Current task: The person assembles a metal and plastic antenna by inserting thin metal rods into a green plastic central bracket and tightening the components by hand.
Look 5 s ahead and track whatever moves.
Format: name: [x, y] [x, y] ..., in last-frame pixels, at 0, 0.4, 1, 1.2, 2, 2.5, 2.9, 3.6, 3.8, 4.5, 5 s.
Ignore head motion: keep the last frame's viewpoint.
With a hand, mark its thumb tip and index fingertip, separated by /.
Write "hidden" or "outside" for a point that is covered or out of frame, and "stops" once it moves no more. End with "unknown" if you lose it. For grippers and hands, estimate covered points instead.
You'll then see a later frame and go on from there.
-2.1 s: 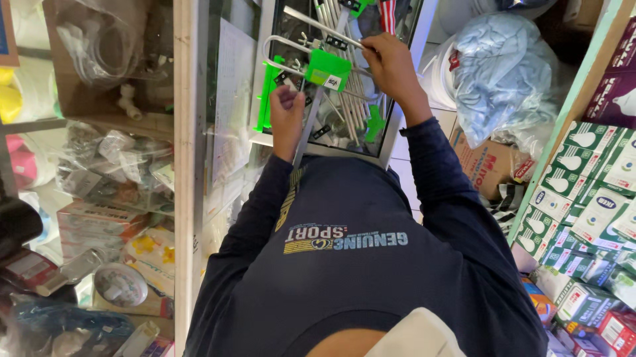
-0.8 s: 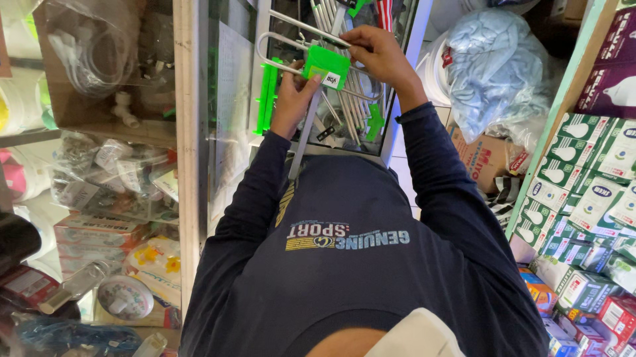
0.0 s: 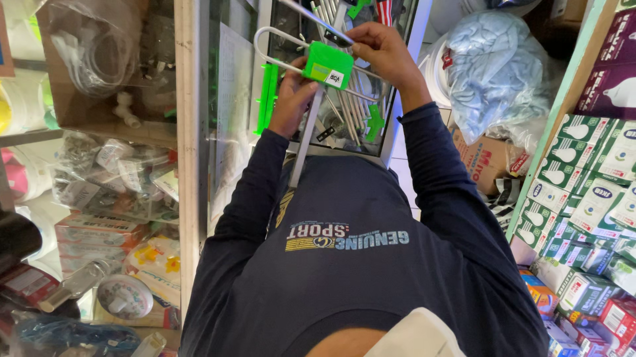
antenna with green bracket and metal loop: [328, 64] [328, 64] [331, 71] [332, 76] [322, 77] [314, 74] [313, 73] [315, 72] [315, 71] [316, 72] [320, 75]
thin metal rod: [344, 37] [346, 36] [345, 44] [346, 50] [396, 56] [398, 84] [399, 82] [400, 89] [401, 80] [398, 76] [394, 75]
left hand: [314, 85]/[310, 60] [297, 63]/[313, 41] [326, 74]/[325, 43] [327, 79]/[328, 49] [315, 78]/[318, 52] [304, 73]/[311, 49] [303, 73]/[312, 47] [309, 71]/[316, 46] [309, 72]/[314, 46] [309, 71]/[316, 44] [313, 75]/[318, 48]
right hand: [353, 49]/[346, 39] [354, 46]/[348, 37] [354, 52]/[349, 43] [357, 57]/[347, 51] [400, 65]/[398, 55] [402, 91]/[399, 83] [404, 92]/[403, 81] [400, 92]/[399, 88] [402, 88]/[403, 85] [398, 81]/[401, 78] [393, 79]/[395, 74]

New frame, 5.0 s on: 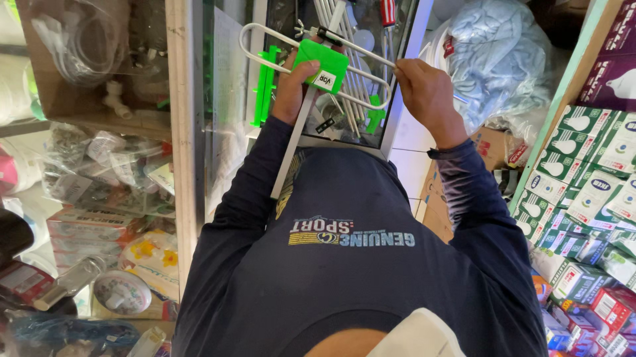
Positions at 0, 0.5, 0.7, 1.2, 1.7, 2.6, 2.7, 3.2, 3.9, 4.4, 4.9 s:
thin metal rod: [397, 67] [396, 71] [396, 69] [396, 71] [392, 72] [385, 67] [381, 65] [375, 61] [360, 53] [353, 43] [339, 37]
right hand: [396, 71]/[398, 66] [392, 75]/[393, 71] [394, 73]/[397, 71] [392, 73]/[396, 74] [395, 77]/[398, 73] [391, 70]/[392, 75] [389, 68]/[390, 73] [383, 65]/[386, 70] [405, 74]/[402, 73] [410, 64]/[407, 68] [398, 61]/[396, 67]

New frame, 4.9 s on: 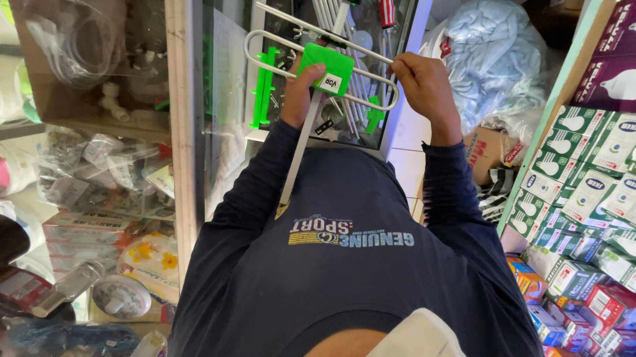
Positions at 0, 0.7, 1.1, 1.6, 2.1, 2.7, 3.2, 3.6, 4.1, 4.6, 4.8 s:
antenna with green bracket and metal loop: [325, 68] [327, 68] [326, 67] [329, 67] [330, 69] [328, 71] [303, 49] [305, 42] [354, 14] [325, 24] [311, 34]
thin metal rod: [337, 38] [338, 38] [338, 37] [334, 35] [331, 34] [328, 36] [325, 19] [328, 9] [333, 10] [337, 10] [339, 10]
left hand: [319, 68]/[322, 42] [320, 68]/[324, 40] [319, 67]/[324, 39] [322, 67]/[325, 42] [323, 68]/[326, 41] [323, 70]/[325, 43] [291, 49]/[299, 36] [292, 37]/[306, 27] [336, 1]/[352, 0] [303, 3]/[330, 10] [297, 26]/[315, 20]
right hand: [396, 61]/[394, 68] [443, 54]/[425, 53] [432, 67]/[411, 67] [421, 64]/[408, 80] [418, 67]/[405, 84] [414, 70]/[399, 80] [448, 68]/[419, 66] [437, 76]/[412, 76] [433, 96]/[409, 93] [375, 87]/[373, 76] [365, 80]/[362, 61]

